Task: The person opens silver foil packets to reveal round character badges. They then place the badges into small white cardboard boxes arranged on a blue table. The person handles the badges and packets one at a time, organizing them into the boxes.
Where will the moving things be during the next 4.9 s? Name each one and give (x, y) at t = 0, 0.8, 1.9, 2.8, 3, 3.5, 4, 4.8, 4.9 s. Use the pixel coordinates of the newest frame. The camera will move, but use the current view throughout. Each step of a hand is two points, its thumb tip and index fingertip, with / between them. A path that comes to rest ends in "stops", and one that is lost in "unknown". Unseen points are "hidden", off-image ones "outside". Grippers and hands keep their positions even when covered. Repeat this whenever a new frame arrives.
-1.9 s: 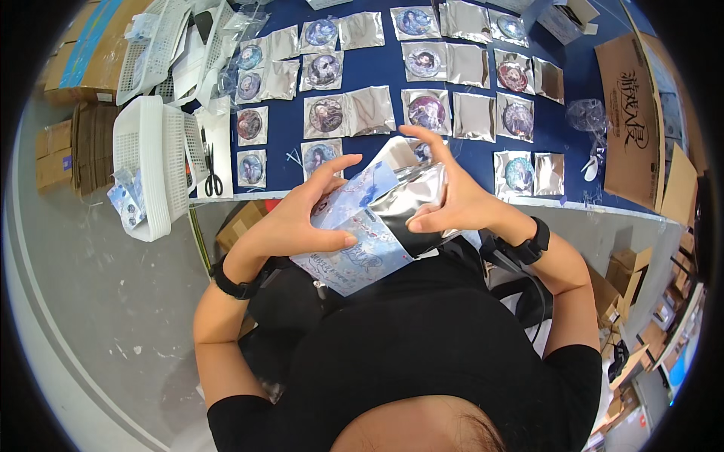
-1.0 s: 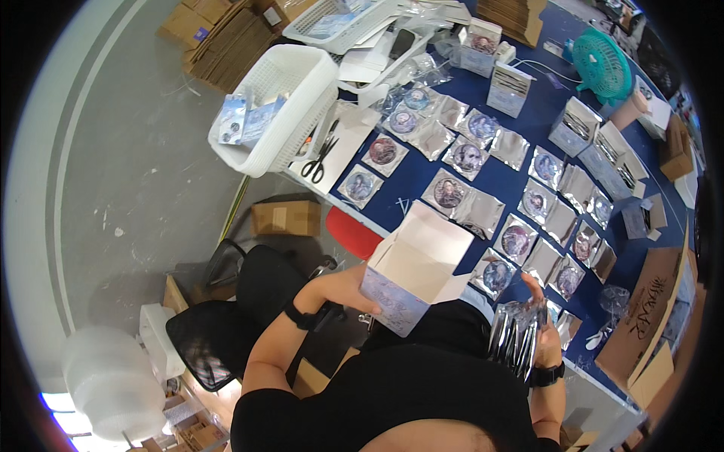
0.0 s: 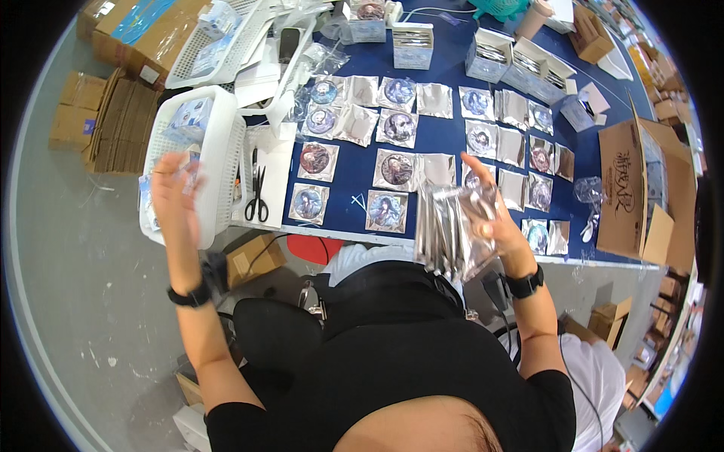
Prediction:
stack of silver foil packets: (455, 229) (322, 213) (348, 223) (372, 213) (379, 173) (343, 151) (352, 178) (377, 178) (380, 177)
left hand: (185, 172)/(176, 156) (339, 255)/(349, 204) (343, 213)/(333, 172) (308, 253)/(347, 154) (342, 249)/(362, 178) (323, 196)/(342, 154) (349, 204)/(360, 170) (370, 187)/(365, 138) (368, 187)/(376, 157)
right hand: (480, 230)/(465, 159) (324, 255)/(339, 162) (345, 239)/(366, 173) (352, 250)/(410, 177) (345, 216)/(408, 152) (341, 205)/(379, 143) (365, 209)/(350, 133) (382, 200)/(416, 141) (386, 203)/(431, 140)

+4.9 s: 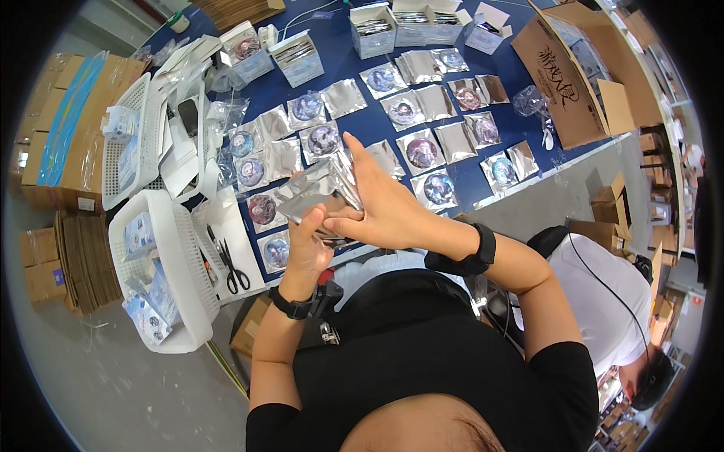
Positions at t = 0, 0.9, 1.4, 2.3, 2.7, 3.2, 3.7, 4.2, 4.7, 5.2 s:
stack of silver foil packets: (322, 197) (399, 217) (401, 234) (378, 289) (402, 267) (355, 292) (313, 301) (305, 304) (300, 301) (297, 280)
white plastic letter opener: (547, 138) (547, 138) (547, 138) (539, 145) (524, 128) (383, 243) (328, 261) (323, 287) (323, 298) (325, 286)
left hand: (317, 211)/(313, 179) (363, 216)/(378, 190) (365, 241)/(396, 219) (333, 288)/(350, 255) (392, 281)/(362, 241) (374, 310)/(345, 262) (329, 319)/(305, 273) (316, 319)/(299, 276) (300, 297)/(297, 271) (293, 272)/(293, 248)
right hand: (337, 219)/(350, 139) (422, 253)/(412, 185) (522, 132)/(524, 123) (532, 140)/(539, 147) (518, 129)/(522, 119) (381, 261)/(347, 215) (327, 267)/(301, 231) (320, 290)/(299, 264) (321, 302)/(296, 269) (329, 292)/(299, 245)

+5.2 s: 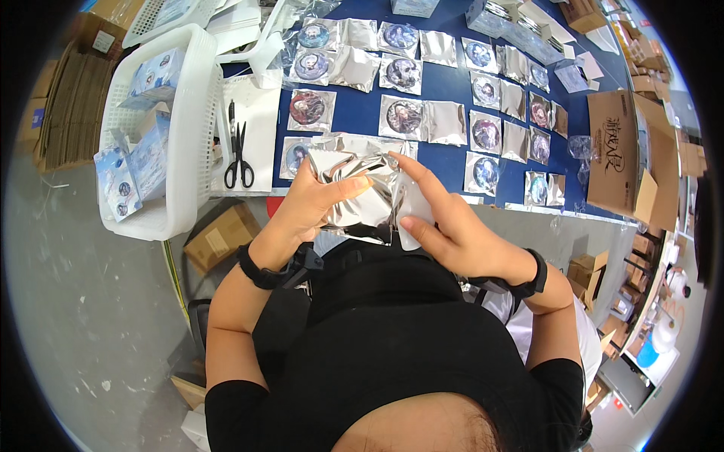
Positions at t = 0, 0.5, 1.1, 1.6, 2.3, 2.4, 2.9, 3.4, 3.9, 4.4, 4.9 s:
stack of silver foil packets: (356, 192) (363, 185) (367, 193) (370, 189) (376, 174) (368, 160) (362, 152) (360, 154) (354, 155) stops
white plastic letter opener: (412, 210) (417, 197) (418, 204) (420, 199) (446, 151) (472, 210) (420, 223) (415, 190) (419, 187) (424, 191) (422, 194)
left hand: (363, 180)/(364, 155) (371, 169)/(375, 155) (377, 178)/(380, 159) (378, 174)/(380, 163) (368, 157)/(381, 154) (344, 138)/(371, 139) (338, 130)/(367, 130) (351, 144)/(363, 137) (357, 145)/(357, 122) (369, 150)/(369, 123) (368, 157)/(365, 122)
right hand: (406, 219)/(402, 150) (415, 205)/(408, 142) (415, 212)/(408, 147) (415, 206)/(411, 138) (446, 165)/(444, 123) (472, 197)/(472, 188) (434, 230)/(430, 217) (426, 199)/(422, 186) (416, 192)/(424, 179) (422, 179)/(422, 169) (421, 181)/(421, 175)

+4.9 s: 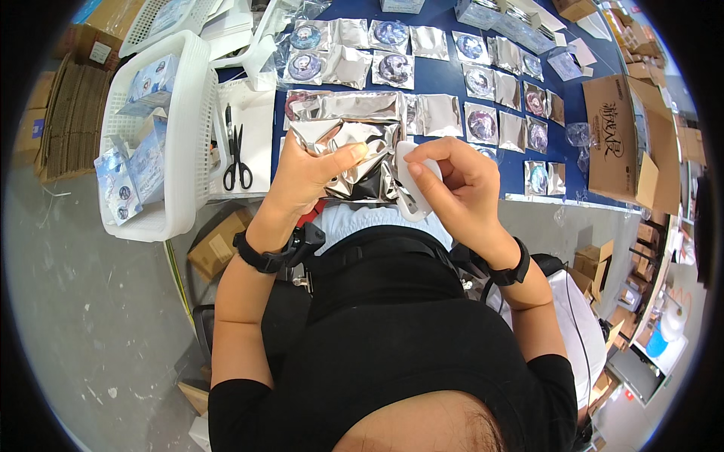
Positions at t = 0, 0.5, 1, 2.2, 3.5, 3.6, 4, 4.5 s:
stack of silver foil packets: (348, 150) (349, 144) (350, 144) (359, 144) (348, 154) (348, 151) (345, 154) (368, 177)
white plastic letter opener: (415, 181) (415, 170) (417, 174) (419, 226) (406, 142) (410, 141) (419, 140) (479, 92)
left hand: (358, 147)/(355, 113) (359, 142)/(358, 108) (359, 147)/(360, 109) (324, 138)/(345, 134) (342, 154)/(348, 127) (344, 153)/(347, 125) (352, 171)/(339, 117) (352, 178)/(356, 139)
right hand: (413, 168)/(412, 161) (418, 155)/(420, 149) (417, 159)/(415, 152) (416, 222)/(414, 208) (404, 132)/(410, 120) (407, 133)/(413, 122) (416, 132)/(422, 120) (483, 76)/(487, 60)

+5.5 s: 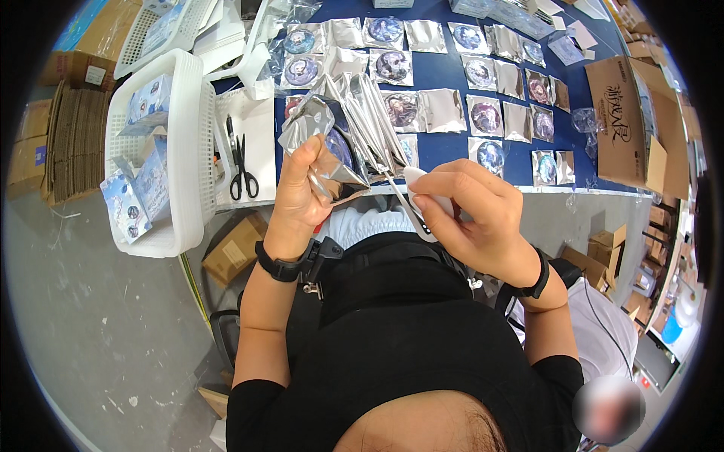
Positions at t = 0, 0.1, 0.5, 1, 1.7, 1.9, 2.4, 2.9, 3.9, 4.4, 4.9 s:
stack of silver foil packets: (343, 138) (342, 136) (346, 141) (351, 155) (348, 154) (350, 155) (351, 166) (356, 178) (345, 207) (359, 223) (359, 224)
white plastic letter opener: (423, 203) (424, 205) (424, 195) (417, 144) (424, 137) (428, 139) (436, 153) (446, 184) (442, 230) (465, 159) (458, 164)
left hand: (300, 140)/(327, 124) (299, 139)/(326, 123) (328, 134)/(338, 133) (341, 162)/(344, 129) (350, 170)/(330, 113) (351, 169)/(340, 122) (355, 179)/(337, 115) (365, 211)/(328, 132) (368, 251)/(316, 178) (331, 224)/(353, 180) (328, 227)/(349, 191)
right hand: (424, 196)/(422, 189) (423, 197)/(421, 190) (422, 185)/(422, 176) (412, 131)/(418, 122) (424, 128)/(426, 120) (429, 124)/(430, 119) (437, 140)/(441, 133) (442, 182)/(449, 175) (436, 238)/(448, 223) (490, 177)/(482, 172) (478, 185)/(473, 179)

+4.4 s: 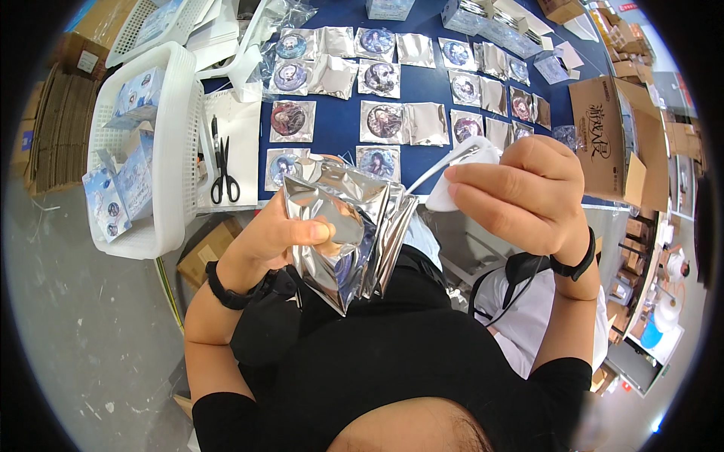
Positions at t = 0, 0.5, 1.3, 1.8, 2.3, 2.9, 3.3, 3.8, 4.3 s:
stack of silver foil packets: (348, 232) (349, 233) (360, 244) (372, 241) (354, 214) (340, 144) (342, 148) (343, 149) (336, 149)
white plastic letter opener: (458, 173) (451, 177) (427, 255) (452, 228) (460, 265) (431, 236) (428, 219) (420, 182) (422, 187)
left hand: (323, 231)/(343, 188) (319, 234)/(339, 199) (346, 242)/(364, 187) (362, 232)/(377, 199) (332, 198)/(346, 182) (283, 148)/(325, 137) (297, 148)/(318, 144) (325, 151)/(329, 130) (313, 155)/(315, 126)
right hand: (479, 191)/(474, 186) (468, 198)/(466, 192) (441, 268)/(453, 270) (462, 252)/(466, 261) (475, 286)/(477, 292) (434, 228)/(436, 201) (430, 210)/(434, 184) (425, 169)/(434, 150) (432, 171)/(439, 150)

